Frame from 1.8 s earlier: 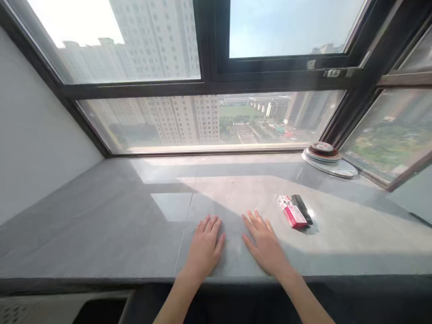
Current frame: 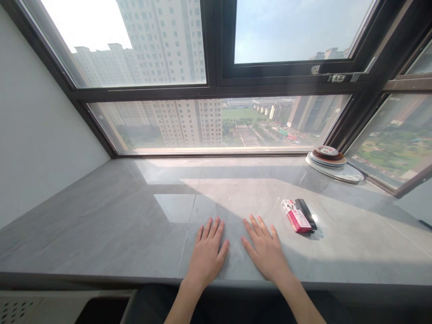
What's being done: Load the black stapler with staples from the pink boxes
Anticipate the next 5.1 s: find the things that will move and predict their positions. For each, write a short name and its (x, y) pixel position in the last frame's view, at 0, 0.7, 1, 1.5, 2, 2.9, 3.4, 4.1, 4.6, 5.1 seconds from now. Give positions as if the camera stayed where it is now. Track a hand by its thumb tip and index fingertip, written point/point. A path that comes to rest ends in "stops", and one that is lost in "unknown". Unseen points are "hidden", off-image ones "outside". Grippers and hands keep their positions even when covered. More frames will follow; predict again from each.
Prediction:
black stapler: (306, 214) (306, 214) (306, 214) (306, 215) (262, 218) (250, 229) (250, 228) (248, 229) (249, 230) (226, 226)
pink staple box: (300, 219) (300, 219) (300, 219) (300, 219) (254, 223) (220, 228) (206, 212) stops
pink staple box: (300, 224) (300, 224) (300, 224) (300, 224) (254, 229) (229, 229) (217, 229) (199, 228) (191, 234) (191, 234)
pink staple box: (299, 229) (299, 229) (299, 229) (299, 229) (254, 235) (231, 234) (217, 234) (217, 234) (230, 236) (230, 245)
small white printed box: (288, 205) (288, 205) (288, 205) (288, 205) (250, 208) (221, 207) stops
left hand: (227, 242)/(227, 222) (221, 243)/(227, 223) (219, 245)/(226, 224) (219, 243)/(226, 224) (219, 242)/(226, 224) (226, 231)/(213, 212) (211, 215)/(206, 208) (214, 233)/(212, 224) (227, 245)/(234, 230) (235, 262)/(231, 231)

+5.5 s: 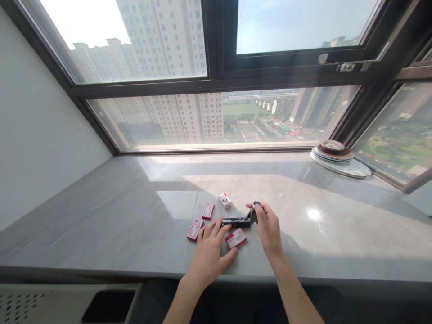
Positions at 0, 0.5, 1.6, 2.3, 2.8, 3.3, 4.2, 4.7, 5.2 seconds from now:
black stapler: (242, 221) (249, 218) (248, 218) (248, 218) (248, 218) (246, 219) (233, 219) (235, 219) (248, 226)
pink staple box: (236, 238) (236, 238) (225, 237) (240, 238) (236, 238) (236, 238) (217, 238) (211, 228) hidden
left hand: (233, 248)/(233, 227) (229, 248)/(232, 237) (229, 247)/(231, 225) (221, 239)/(223, 238) (227, 238)/(230, 236) (234, 240)/(234, 226) (222, 239)/(218, 239) (216, 230)/(214, 212) (231, 212)/(228, 199)
right hand: (259, 205)/(250, 207) (255, 227)/(252, 238) (226, 220)/(225, 223) (253, 239)/(255, 239) (260, 232)/(266, 236) (263, 214)/(260, 209) (236, 222)/(235, 217) (238, 222)/(235, 215) (246, 222)/(245, 219)

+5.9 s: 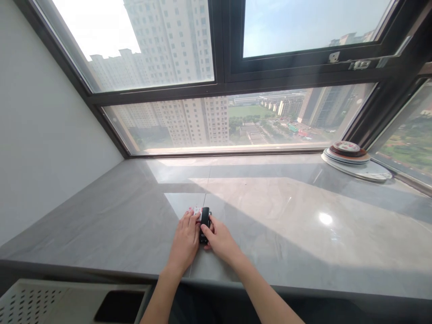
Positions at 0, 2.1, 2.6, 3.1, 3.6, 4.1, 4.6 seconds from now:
black stapler: (205, 225) (193, 220) stops
small white printed box: (197, 213) (188, 211) stops
left hand: (197, 225)/(202, 213) (236, 257)/(246, 252) unknown
right hand: (202, 226)/(201, 220) (254, 243)/(253, 223) (254, 243)/(254, 224) (255, 243)/(254, 223) (253, 244)/(252, 223) (253, 244)/(252, 223) (204, 218)/(211, 203)

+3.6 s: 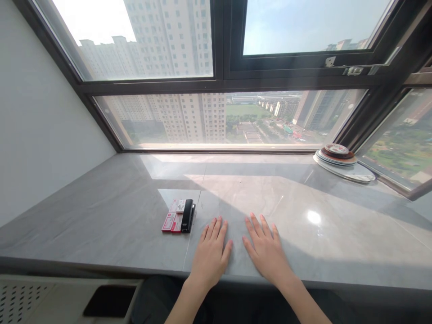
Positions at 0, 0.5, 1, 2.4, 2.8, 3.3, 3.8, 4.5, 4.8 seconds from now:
black stapler: (188, 216) (188, 216) (188, 216) (245, 212) stops
pink staple box: (177, 223) (177, 223) (177, 223) (177, 223) (185, 224) (237, 237) (247, 235) (250, 236) (241, 240)
left hand: (230, 243)/(230, 223) (229, 242)/(229, 222) (225, 245)/(229, 223) (231, 234)/(226, 215) (186, 235)/(185, 224) (237, 244)/(239, 228) (235, 242)/(238, 222) (232, 234)/(234, 226) (225, 228)/(228, 227)
right hand: (246, 239)/(246, 219) (245, 239)/(245, 219) (199, 214)/(206, 199) (277, 208)/(266, 204) (275, 233)/(268, 227) (243, 231)/(248, 242) (251, 230)/(252, 232) (256, 242)/(252, 232) (244, 245)/(242, 233)

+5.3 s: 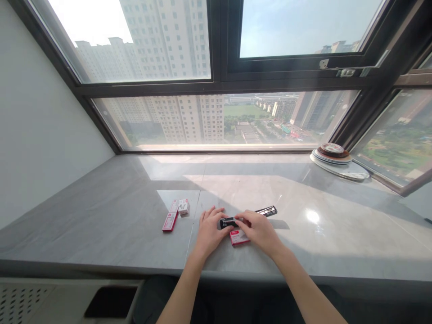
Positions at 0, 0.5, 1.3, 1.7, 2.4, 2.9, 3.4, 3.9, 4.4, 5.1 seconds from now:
black stapler: (246, 217) (245, 218) (246, 218) (231, 219) (246, 218) (243, 219) (250, 213) (241, 222) stops
pink staple box: (169, 221) (169, 221) (169, 221) (169, 221) (169, 221) (169, 221) (169, 221) (169, 221) (170, 220) (226, 225)
pink staple box: (239, 237) (239, 237) (239, 237) (239, 237) (239, 237) (239, 237) (243, 238) (231, 230) stops
left hand: (231, 227)/(230, 221) (232, 229)/(230, 222) (232, 228)/(230, 222) (231, 228)/(230, 219) (232, 228)/(232, 222) (232, 228)/(232, 222) (231, 248)/(252, 234) (236, 242)/(237, 220) (179, 222)/(169, 216) (227, 236)/(228, 218)
right hand: (239, 223)/(235, 222) (236, 221)/(233, 217) (268, 210)/(264, 205) (230, 221)/(230, 218) (252, 215)/(248, 208) (245, 218)/(242, 213) (254, 214)/(251, 210) (242, 220)/(239, 218) stops

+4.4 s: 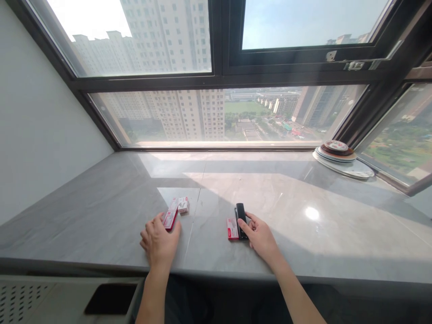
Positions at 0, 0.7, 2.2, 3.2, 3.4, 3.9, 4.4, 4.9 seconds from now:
black stapler: (241, 221) (241, 222) (243, 223) (243, 222) (243, 222) (273, 214) (296, 213) (321, 211)
pink staple box: (174, 204) (174, 204) (234, 227) (234, 229) (235, 229) (267, 221) (318, 218) (315, 216)
pink staple box: (169, 219) (227, 225) (233, 236) (234, 237) (235, 238) (269, 229) (320, 225) (317, 224)
pink staple box: (232, 229) (232, 229) (232, 229) (237, 241) (237, 242) (270, 233) (322, 228) (318, 228)
small white printed box: (183, 204) (183, 204) (183, 204) (232, 211) (233, 213) (259, 204) (304, 201) (302, 202)
left hand: (178, 221)/(168, 214) (227, 236)/(228, 217) (232, 240)/(233, 217) (227, 204)/(229, 210) (229, 207)/(231, 210) (261, 204)/(250, 197) (312, 199)/(290, 192) (250, 232)/(254, 219)
right hand: (242, 220)/(243, 214) (242, 220)/(243, 216) (247, 221)/(244, 217) (241, 243)/(239, 221) (241, 243)/(238, 223) (274, 234)/(270, 222) unknown

